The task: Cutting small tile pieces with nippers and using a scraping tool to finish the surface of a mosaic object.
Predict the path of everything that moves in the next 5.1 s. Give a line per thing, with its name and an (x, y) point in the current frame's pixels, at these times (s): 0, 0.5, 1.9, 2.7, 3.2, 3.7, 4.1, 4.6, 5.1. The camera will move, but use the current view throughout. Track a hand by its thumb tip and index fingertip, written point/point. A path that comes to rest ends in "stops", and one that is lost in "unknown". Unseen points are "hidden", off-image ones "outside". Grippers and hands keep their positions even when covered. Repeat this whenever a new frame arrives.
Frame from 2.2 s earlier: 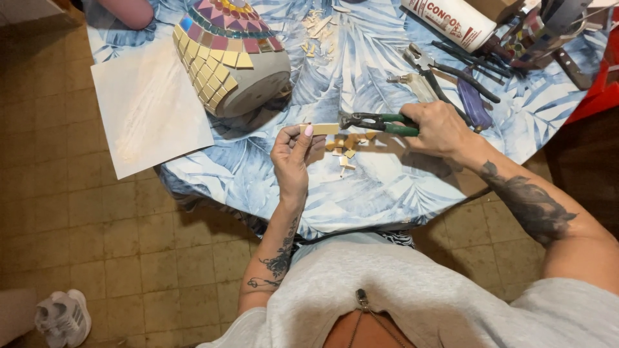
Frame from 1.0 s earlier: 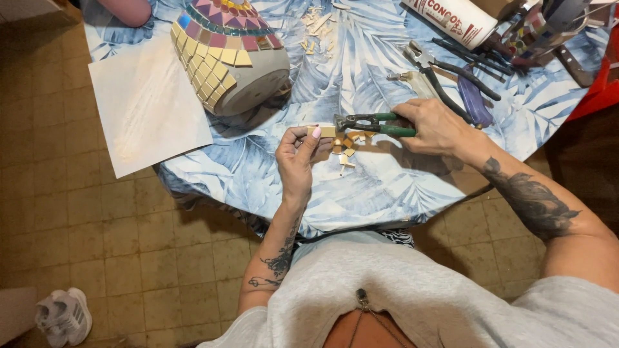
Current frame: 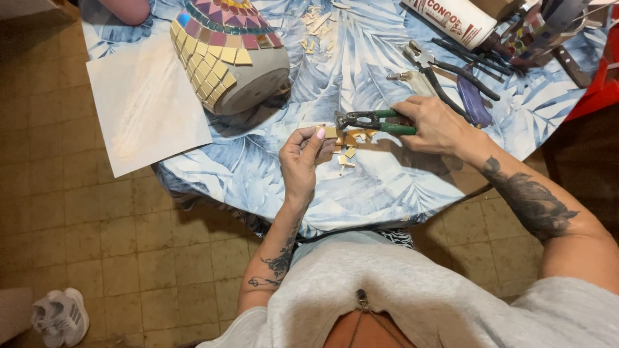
green-handled tile nippers: (373, 121) (372, 123) (373, 123) (372, 124) (372, 124) (373, 124) (373, 124) (394, 97) (418, 99)
left hand: (321, 130)/(323, 128) (323, 129)/(325, 126) (330, 132)/(330, 127) (327, 134)/(330, 127) (327, 134)/(329, 128) (326, 135)/(329, 127) (306, 127)/(333, 113) (308, 124)/(332, 112) (352, 239)/(373, 206)
right hand: (397, 134)/(394, 115) (396, 135)/(394, 119) (395, 135)/(397, 121) (392, 131)/(400, 125) (392, 132)/(402, 126) (392, 131)/(403, 126) (395, 131)/(405, 125) (406, 118)/(419, 109) (424, 122)/(435, 109)

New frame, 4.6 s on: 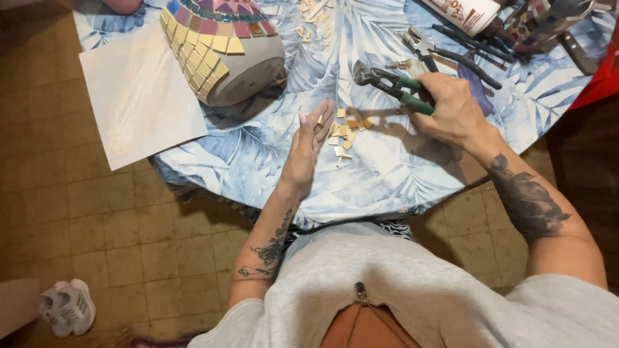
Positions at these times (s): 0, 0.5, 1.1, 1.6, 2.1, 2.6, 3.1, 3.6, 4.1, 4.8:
green-handled tile nippers: (392, 85) (416, 88) (476, 73) (509, 72) stops
pile of yellow tile squares: (345, 133) (345, 133) (345, 133) (345, 133) (319, 110) (300, 90) (326, 70) stops
left hand: (301, 114)/(327, 101) (347, 231)/(368, 197) (365, 198)/(389, 149) (338, 193)/(344, 173) (300, 161)/(301, 144) (296, 150)/(296, 137) (291, 98)/(323, 82) (304, 105)/(342, 95) (316, 108)/(354, 106) (315, 131)/(333, 126)
right hand: (403, 107)/(417, 97) (422, 111)/(433, 97) (464, 94)/(493, 81) (495, 90)/(533, 72) (338, 150)/(335, 97) (292, 104)/(291, 90) (303, 143)/(290, 104) (322, 180)/(298, 138) (330, 177)/(310, 140) (321, 116)/(316, 83)

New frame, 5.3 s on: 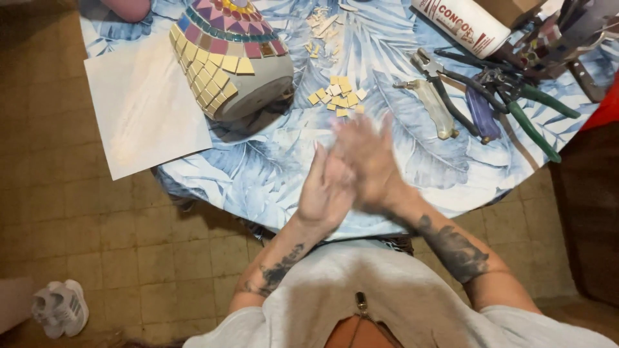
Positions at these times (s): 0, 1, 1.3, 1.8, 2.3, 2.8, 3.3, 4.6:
mosaic-covered pot: (233, 59) (233, 59) (233, 59) (233, 59) (233, 59) (233, 59) (236, 59) (307, 129)
small yellow tile piece: hidden hidden hidden (342, 116) (338, 131) hidden hidden hidden
left hand: (318, 147)/(356, 122) (305, 190)/(313, 174) (341, 195)/(348, 182) (333, 171)/(341, 161) (336, 157)/(340, 130) (293, 162)/(294, 135) (167, 53)/(196, 30) (250, 123)/(245, 87)
right hand: (327, 172)/(327, 130) (348, 125)/(352, 116) (338, 119)/(344, 113) (344, 120)/(338, 111) (340, 136)/(340, 128) (347, 117)/(349, 105) (275, 17)/(272, 17) (361, 93)/(355, 93)

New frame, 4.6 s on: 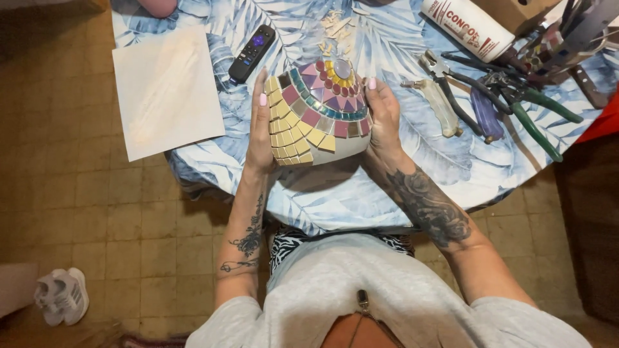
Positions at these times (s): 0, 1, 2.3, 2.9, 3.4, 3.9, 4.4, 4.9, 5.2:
left hand: (266, 99)/(263, 67) (286, 119)/(271, 74) (285, 120)/(268, 75) (286, 120)/(268, 75) (287, 122)/(268, 76) (289, 120)/(268, 73) (323, 145)/(272, 75) (335, 145)/(270, 73) (336, 146)/(283, 70)
right hand: (370, 80)/(364, 81) (326, 155)/(327, 144) (327, 149)/(337, 137) (328, 147)/(337, 136) (327, 149)/(345, 133) (329, 149)/(341, 139) stops

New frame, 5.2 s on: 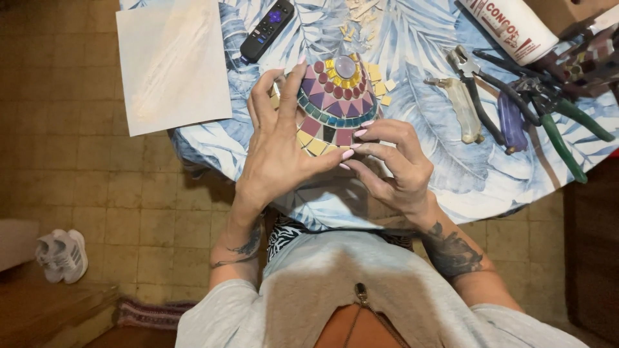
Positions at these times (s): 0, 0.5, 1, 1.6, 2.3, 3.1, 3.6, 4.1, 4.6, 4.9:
small yellow tile piece: (345, 155) hidden hidden hidden hidden hidden hidden (351, 159) (376, 155) (379, 154)
thin black pen-like tool: hidden hidden hidden hidden (423, 122) (431, 106) (408, 149) (389, 172) (415, 177) (420, 173)
left hand: (352, 152)/(303, 63) (349, 152)/(306, 66) (350, 153)/(296, 69) (350, 154)/(294, 66) (344, 153)/(293, 63) (346, 153)/(294, 66) (350, 153)/(294, 67) (348, 153)/(294, 68) (322, 106)/(303, 65) (322, 104)/(301, 66)
right hand: (343, 158)/(355, 146) (442, 100)/(442, 100) (512, 66)/(507, 49) (438, 112)/(422, 122) (429, 123)/(415, 96) (424, 118)/(413, 113) (410, 163)/(403, 155) (346, 159)/(359, 152) (376, 164)/(395, 151) (405, 178)/(404, 149)

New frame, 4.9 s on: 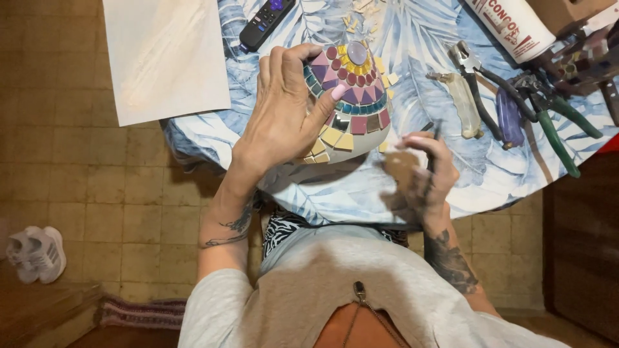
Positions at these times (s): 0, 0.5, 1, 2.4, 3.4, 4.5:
mosaic-covered pot: (339, 102) (340, 105) (337, 106) (347, 102) (351, 101) (353, 101)
thin black pen-like tool: (431, 164) (373, 210) (366, 212) (373, 210) (374, 209) (389, 206)
right hand: (418, 169)/(414, 141) (343, 191)/(348, 182) (339, 184)/(343, 177) (346, 184)/(351, 178) (350, 184)/(355, 177) (367, 175)/(370, 170)

